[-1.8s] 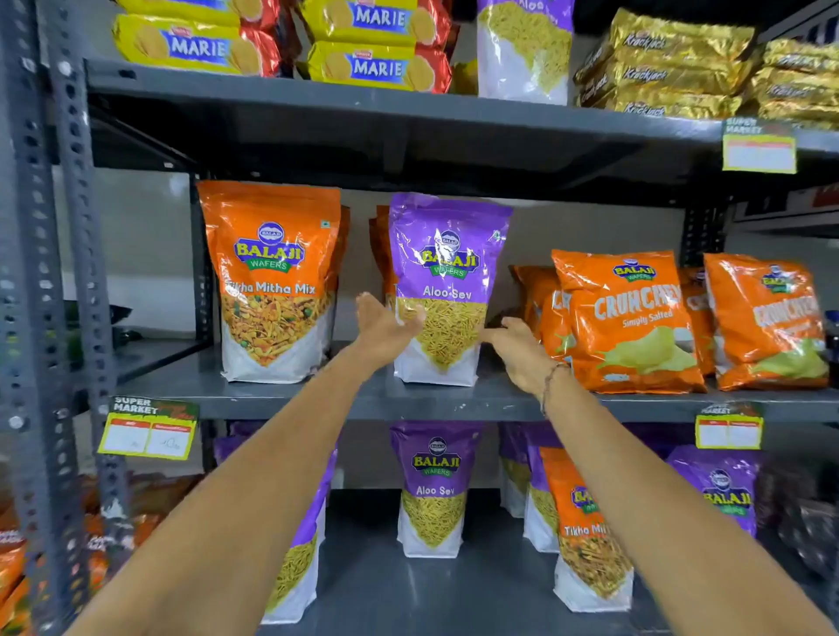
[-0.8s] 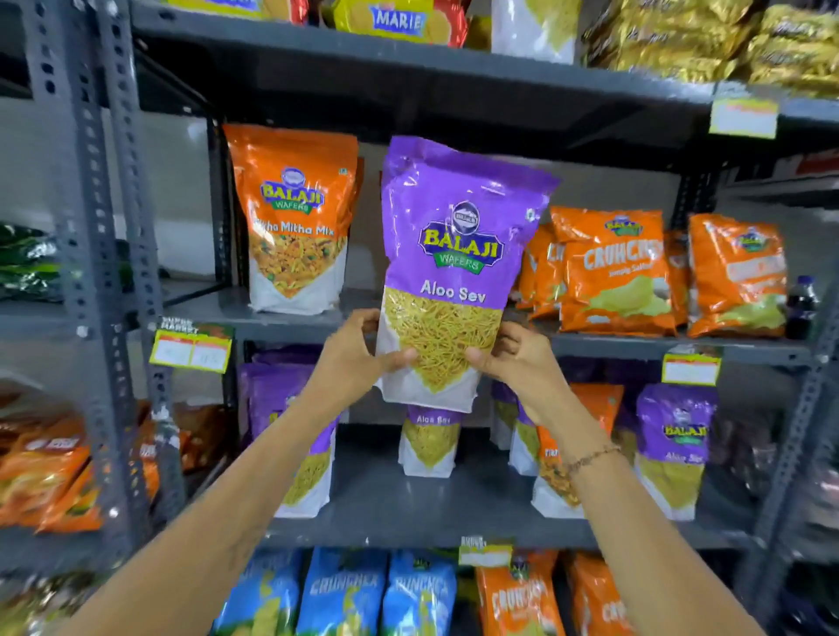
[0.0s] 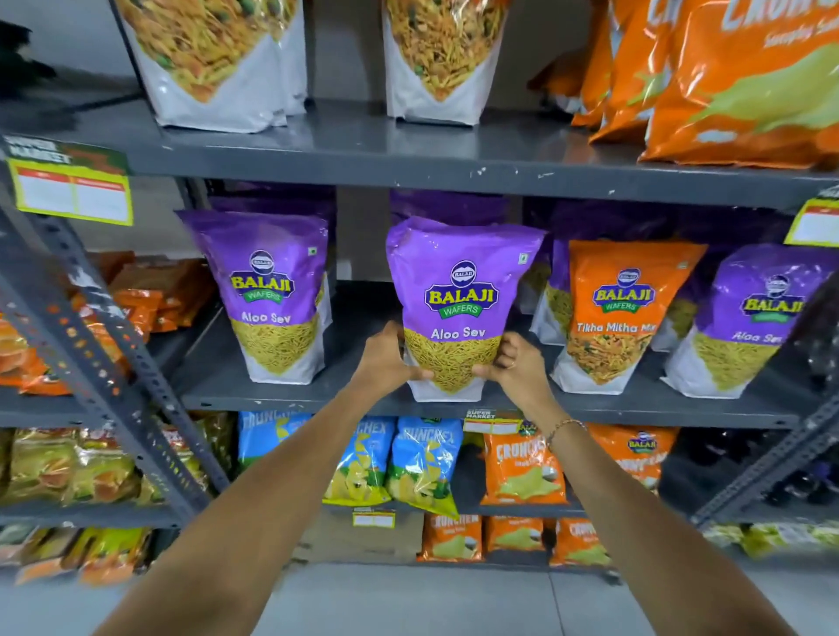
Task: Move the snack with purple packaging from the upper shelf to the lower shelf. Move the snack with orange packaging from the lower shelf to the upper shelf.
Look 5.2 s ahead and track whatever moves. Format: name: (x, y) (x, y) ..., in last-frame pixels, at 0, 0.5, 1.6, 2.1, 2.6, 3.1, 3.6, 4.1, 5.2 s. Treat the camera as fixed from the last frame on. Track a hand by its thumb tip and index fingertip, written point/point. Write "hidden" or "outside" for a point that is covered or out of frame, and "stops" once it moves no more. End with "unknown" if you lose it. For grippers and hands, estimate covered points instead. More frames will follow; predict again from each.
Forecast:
orange Balaji Tikha Mitha Mix pouch: (619, 316) (619, 316) (618, 312) (606, 330) (554, 247) outside outside outside outside
left hand: (437, 377)/(410, 340) (436, 363)/(409, 338) (593, 378)/(551, 340) (572, 388)/(554, 370) (495, 352)/(476, 313) (420, 35)/(382, 27) (405, 93)/(391, 98) (409, 96)/(392, 101) outside
right hand: (475, 373)/(487, 349) (471, 359)/(482, 335) (631, 374)/(638, 350) (606, 398)/(613, 375) (560, 360)/(568, 332) (507, 47)/(523, 23) (460, 85)/(485, 100) (465, 100)/(478, 87) outside

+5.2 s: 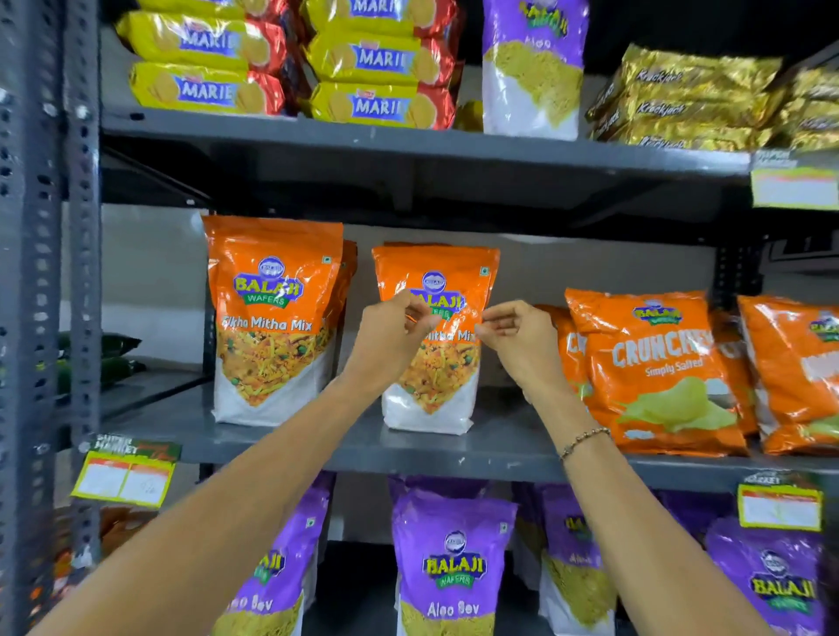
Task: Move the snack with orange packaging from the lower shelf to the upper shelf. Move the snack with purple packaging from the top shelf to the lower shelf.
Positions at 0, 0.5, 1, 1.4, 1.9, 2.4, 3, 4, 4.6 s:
purple Balaji Aloo Sev pouch: (532, 55) (532, 55) (538, 53) (555, 8) (533, 56) (509, 308) (599, 583) (612, 580) (616, 582)
left hand: (439, 314)/(430, 310) (507, 95)/(497, 74) (537, 110)/(502, 118) (519, 91)/(498, 101) (489, 179)/(469, 161) (459, 453)/(461, 418) outside outside/(563, 632) outside/(566, 631)
right hand: (475, 324)/(484, 314) (580, 100)/(578, 101) (564, 107)/(569, 125) (559, 93)/(585, 103) (561, 140)/(577, 151) (537, 437)/(566, 392) outside outside outside

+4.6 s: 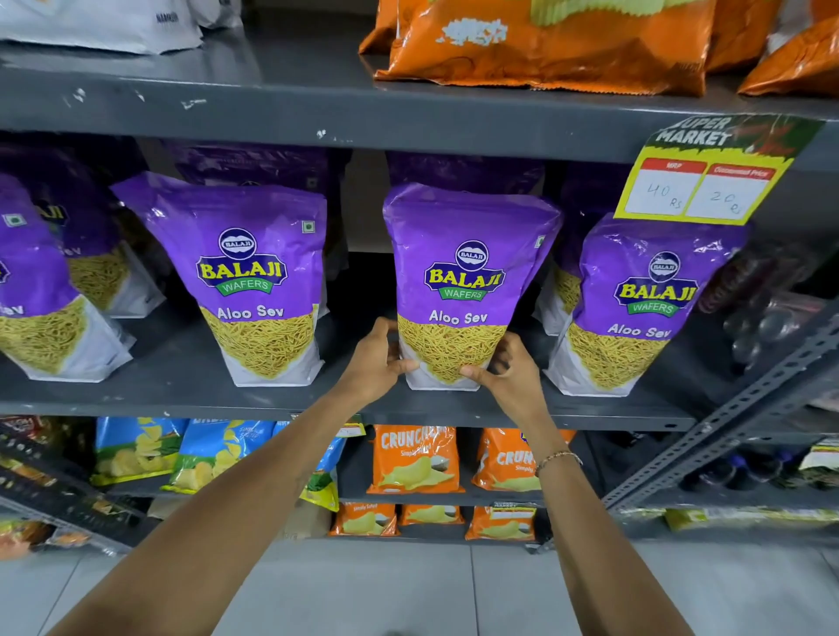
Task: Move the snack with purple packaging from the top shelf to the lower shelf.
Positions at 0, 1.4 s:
left hand: (416, 360)/(403, 330) (244, 370)/(225, 344)
right hand: (459, 367)/(486, 334) (268, 369)/(294, 332)

